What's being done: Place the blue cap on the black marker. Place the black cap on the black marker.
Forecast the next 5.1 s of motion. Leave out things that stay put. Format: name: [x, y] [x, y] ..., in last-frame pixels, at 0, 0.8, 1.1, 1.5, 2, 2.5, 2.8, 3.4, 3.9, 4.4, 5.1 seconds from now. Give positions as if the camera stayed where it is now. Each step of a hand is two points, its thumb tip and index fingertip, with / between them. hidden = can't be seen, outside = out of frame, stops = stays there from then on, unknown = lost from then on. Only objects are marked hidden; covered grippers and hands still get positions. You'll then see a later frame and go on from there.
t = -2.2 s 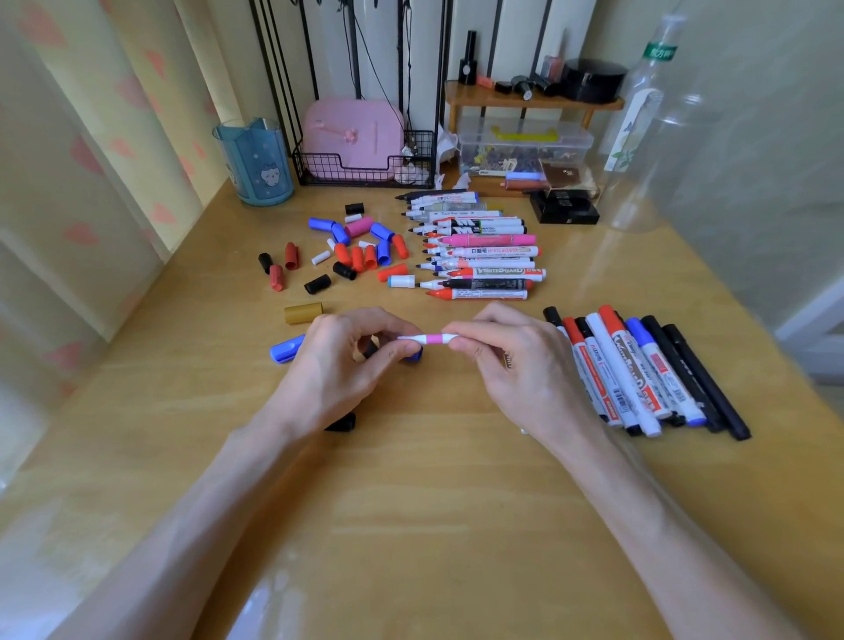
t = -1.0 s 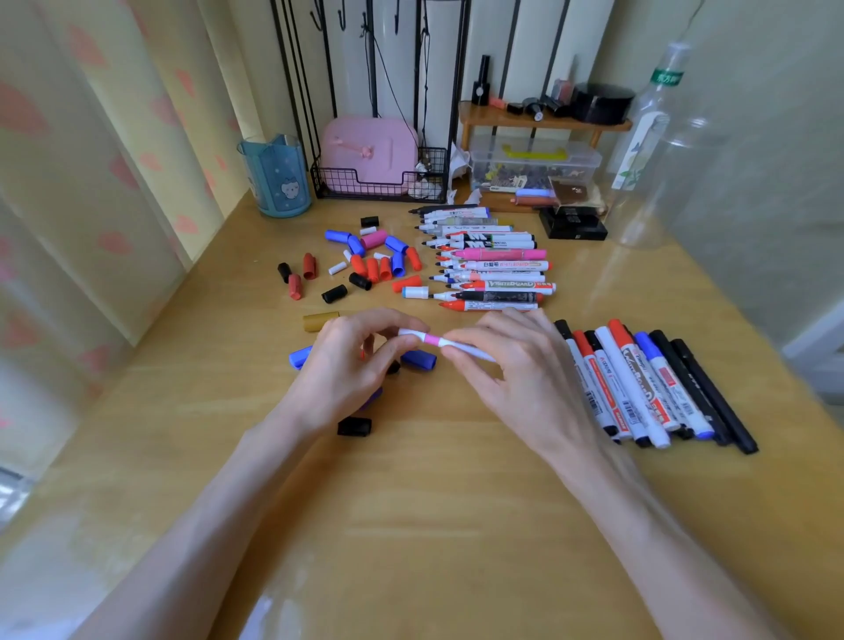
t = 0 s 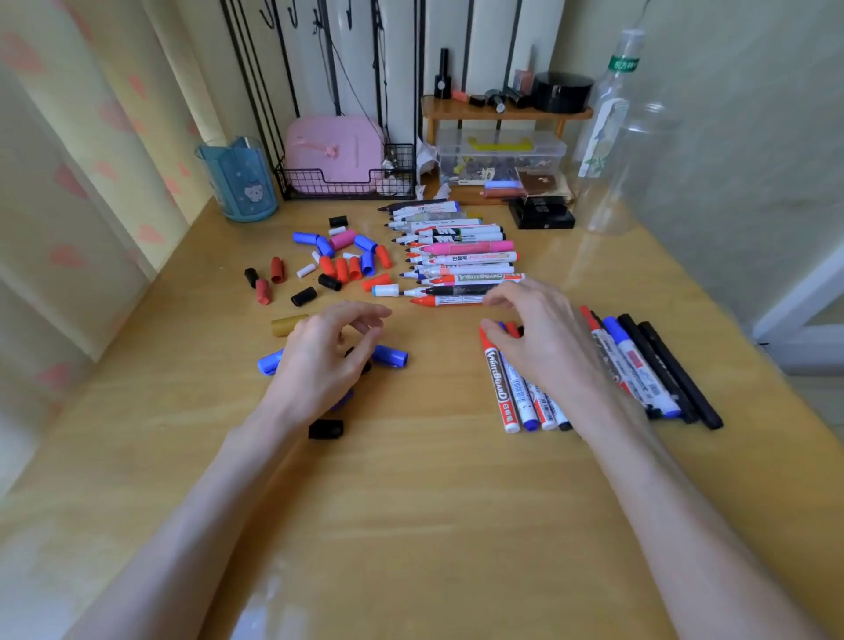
thin white marker with pink band: [567, 342] [574, 360] stops
black marker: [459, 289] [454, 307] [463, 324] [455, 327] [456, 318] [446, 331] [448, 327] [455, 330] [457, 318] stops
blue cap: [389, 356] [389, 356] [388, 348] [387, 343] [384, 336] [384, 338] [377, 333] [381, 346] stops
black cap: [349, 359] [349, 359] [349, 359] [349, 359] [349, 359] [350, 358] [351, 357] [353, 356] [365, 321] [381, 336] [359, 314]
left hand: [373, 331]/[388, 314] [390, 364]/[387, 340] [390, 354]/[383, 341] [393, 350]/[388, 339] [386, 343]/[383, 334] [387, 346]/[388, 332] [381, 341]/[385, 327] [372, 361]/[354, 344] [374, 333]/[372, 309] [386, 349]/[387, 338] [372, 321]/[364, 320]
right hand: [488, 319]/[489, 302] [456, 311]/[454, 302] [476, 331]/[459, 321] [463, 333]/[449, 322] [473, 327]/[455, 313] [449, 338]/[440, 326] [455, 332]/[443, 321] [460, 337]/[451, 325] [464, 323]/[452, 312] [458, 326]/[443, 315] [463, 323]/[449, 314]

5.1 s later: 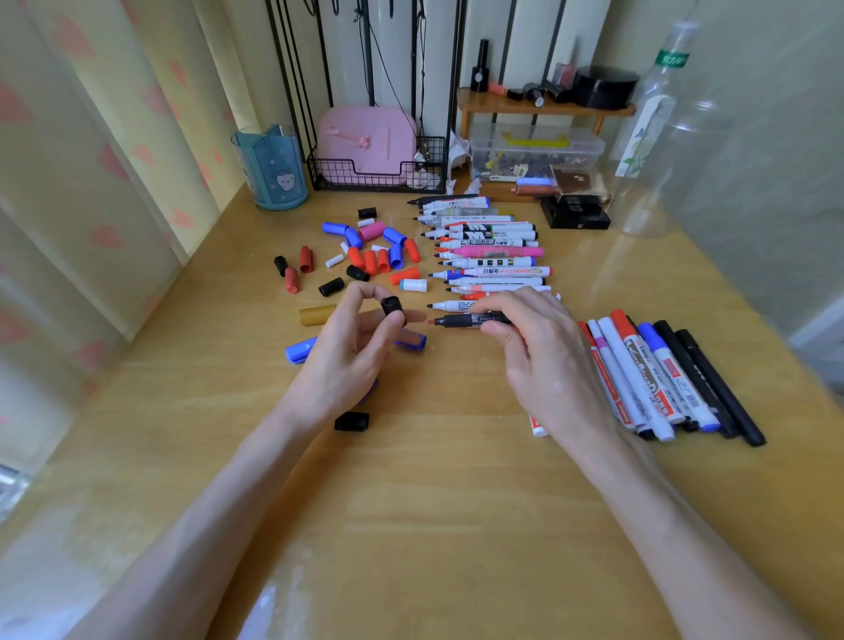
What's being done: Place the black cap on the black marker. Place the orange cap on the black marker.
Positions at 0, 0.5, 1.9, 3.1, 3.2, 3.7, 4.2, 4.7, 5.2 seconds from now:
black marker: [484, 318] [484, 318] [486, 305] [463, 325] [462, 327] [457, 330] [474, 333] [476, 329] [483, 322]
black cap: [392, 307] [410, 316] [392, 333] [379, 351] stops
orange cap: hidden hidden hidden [393, 331] [395, 331] [403, 332] [360, 328] [360, 345] [360, 345]
black cap: [331, 286] [331, 286] [331, 286] [331, 286] [331, 286] [331, 286] [331, 286] [331, 286] [344, 275]
left hand: [402, 315]/[393, 314] [408, 327]/[399, 319] [391, 331]/[396, 348] [389, 333]/[391, 332] [390, 334]/[394, 329] [409, 333]/[414, 330] [367, 334]/[371, 325] [318, 284]/[314, 272] [343, 285]/[333, 274]
right hand: [494, 321]/[480, 312] [495, 321]/[480, 309] [524, 316]/[492, 293] [483, 327]/[465, 308] [482, 331]/[462, 310] [477, 333]/[457, 311] [481, 338]/[466, 321] [484, 335]/[469, 317] [491, 329]/[478, 311]

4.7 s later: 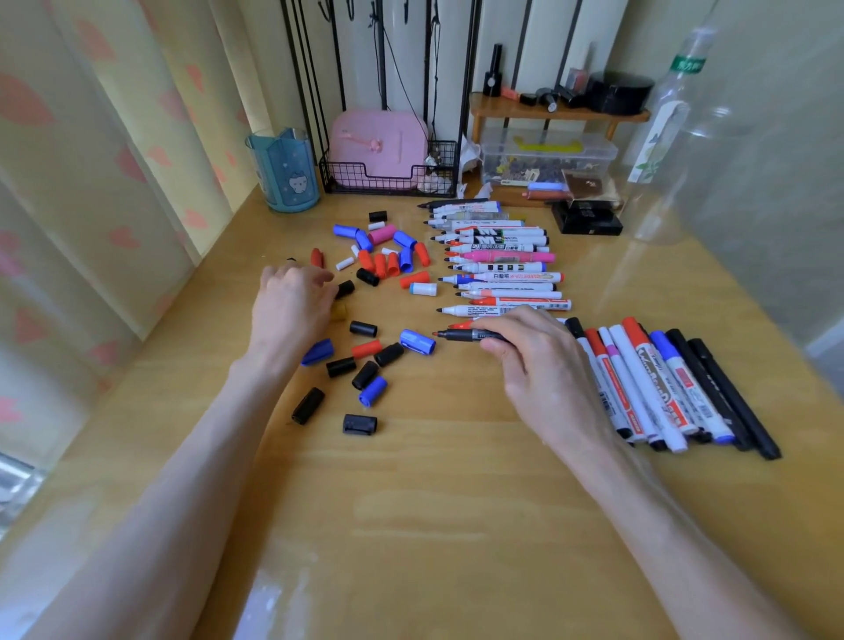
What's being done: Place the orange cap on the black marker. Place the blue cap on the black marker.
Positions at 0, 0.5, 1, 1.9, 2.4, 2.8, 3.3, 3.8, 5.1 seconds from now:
black marker: [485, 335] [492, 328] [477, 333] [468, 339] [469, 346] [499, 310] [492, 320] [489, 326] [501, 315]
black cap: [344, 289] [354, 279] [413, 337] [421, 341] [418, 347] [400, 326] [402, 377] stops
pinkish red cap: [301, 282] [301, 282] [301, 282] [301, 282] [301, 282] [301, 282] [301, 282] [325, 277] [397, 347]
left hand: [328, 286]/[324, 275] [353, 288]/[343, 277] [408, 346]/[407, 331] [422, 342]/[425, 339] [418, 348]/[423, 338] [396, 330]/[402, 329] [385, 333]/[383, 324] [321, 284]/[318, 275] [392, 348]/[399, 338]
right hand: [493, 341]/[478, 322] [501, 335]/[488, 317] [487, 339]/[471, 319] [496, 347]/[469, 321] [481, 349]/[464, 336] [544, 323]/[508, 297] [503, 328]/[489, 307] [498, 333]/[485, 313] [520, 323]/[505, 306]

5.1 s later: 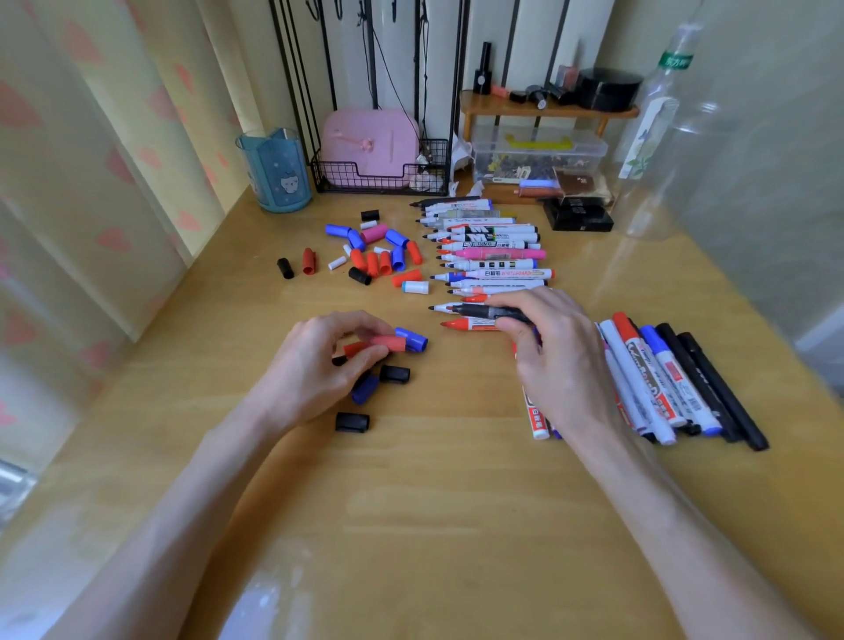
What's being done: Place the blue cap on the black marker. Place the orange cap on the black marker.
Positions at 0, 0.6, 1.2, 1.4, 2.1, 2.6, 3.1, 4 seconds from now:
black marker: [492, 311] [487, 320] [493, 319] [492, 320] [470, 327] [468, 328] [456, 341] [481, 316]
pinkish red cap: [388, 344] [400, 360] stops
black cap: [360, 276] [360, 276] [363, 278] [368, 286] [387, 325] [394, 326] [405, 340] [372, 299]
left hand: [384, 346]/[391, 336] [355, 301]/[365, 290] [367, 279]/[352, 272] [372, 288]/[356, 277] [385, 335]/[388, 318] [393, 338]/[398, 322] [405, 346]/[413, 336] [373, 310]/[378, 294]
right hand: [510, 320]/[495, 302] [494, 328]/[484, 307] [497, 330]/[490, 310] [497, 330]/[489, 310] [479, 335]/[467, 317] [479, 335]/[465, 317] [466, 343]/[451, 327] [498, 324]/[485, 311]

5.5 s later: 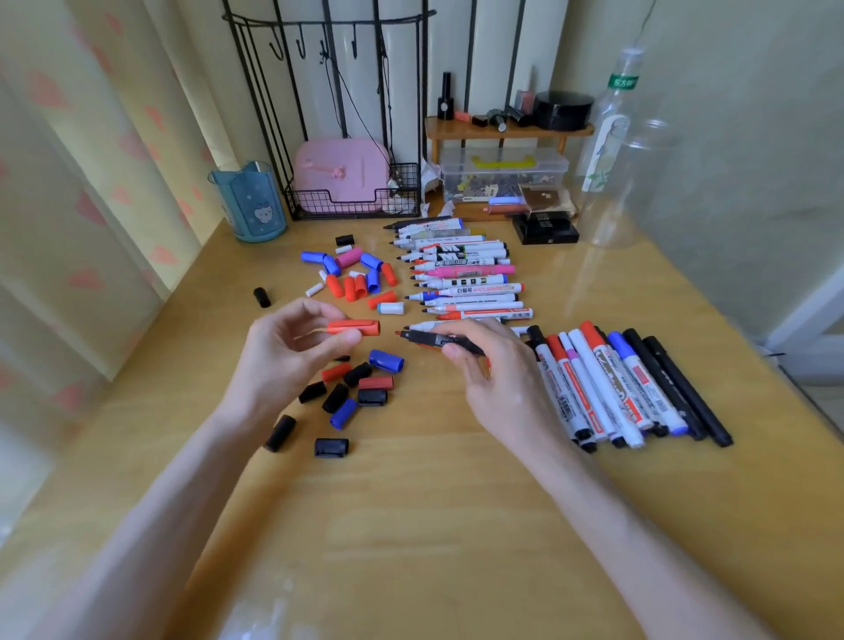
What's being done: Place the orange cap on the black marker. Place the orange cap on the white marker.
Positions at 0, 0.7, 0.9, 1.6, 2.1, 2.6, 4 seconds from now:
black marker: [447, 340] [427, 365] [428, 369] [578, 337] [584, 369] hidden [571, 386]
orange cap: [336, 371] [336, 371] [336, 371] [336, 371] [336, 371] [336, 371] [359, 357]
dark orange-red cap: [353, 327] [380, 367] [381, 371] [553, 312] [567, 345] hidden [552, 346]
white marker with orange tip: [467, 341] [467, 341] [467, 341] [467, 341] [467, 341] [466, 340] [442, 351]
left hand: [357, 339]/[343, 327] [388, 376]/[393, 363] [392, 378]/[396, 365] [445, 371]/[446, 339] [442, 371]/[454, 346] [347, 366]/[356, 342] [363, 364]/[359, 357]
right hand: [452, 346]/[436, 329] [422, 368]/[408, 351] [424, 373]/[407, 357] [555, 322]/[562, 313] [564, 345]/[581, 333] [458, 341]/[462, 327] [431, 358]/[432, 345]

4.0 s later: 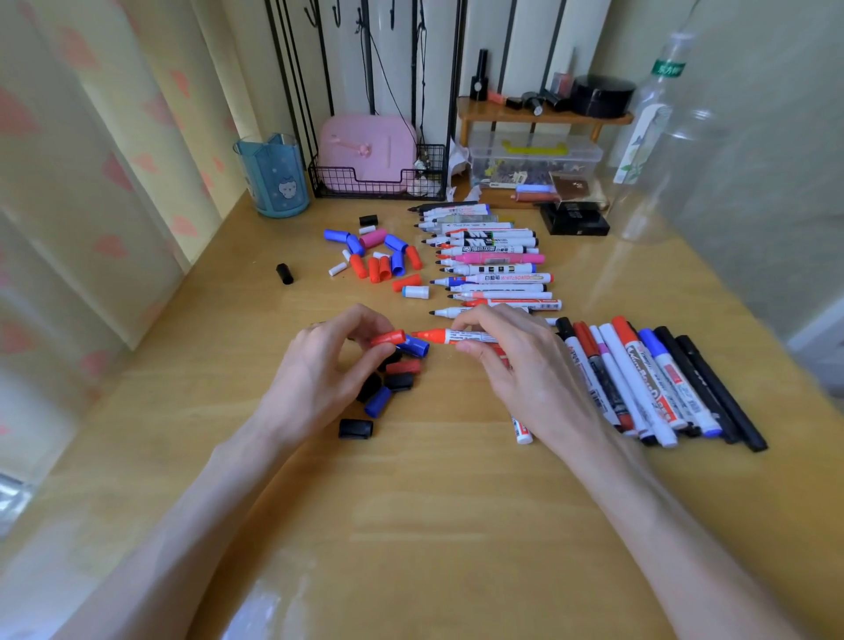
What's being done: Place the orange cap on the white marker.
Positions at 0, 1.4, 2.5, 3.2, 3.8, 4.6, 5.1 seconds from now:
orange cap: [388, 339] [371, 335] hidden hidden hidden hidden hidden
pinkish red cap: [404, 367] [404, 367] [409, 365] [407, 347] [362, 352] [356, 357] [356, 357]
white marker with orange tip: [468, 338] [476, 335] [478, 353] [460, 345] [462, 349] [497, 318] [465, 338]
orange cap: [407, 282] [407, 282] [407, 282] [407, 282] [407, 282] [395, 282] [409, 339]
left hand: [392, 346]/[388, 339] [375, 340]/[382, 335] [414, 374]/[406, 359] [412, 354]/[413, 345] [360, 359]/[362, 351] [387, 288]/[379, 281] [397, 349]/[399, 339]
right hand: [461, 344]/[463, 331] [472, 342]/[468, 326] [471, 364]/[465, 350] [457, 352]/[451, 332] [455, 358]/[453, 339] [493, 321]/[494, 301] [461, 343]/[455, 321]

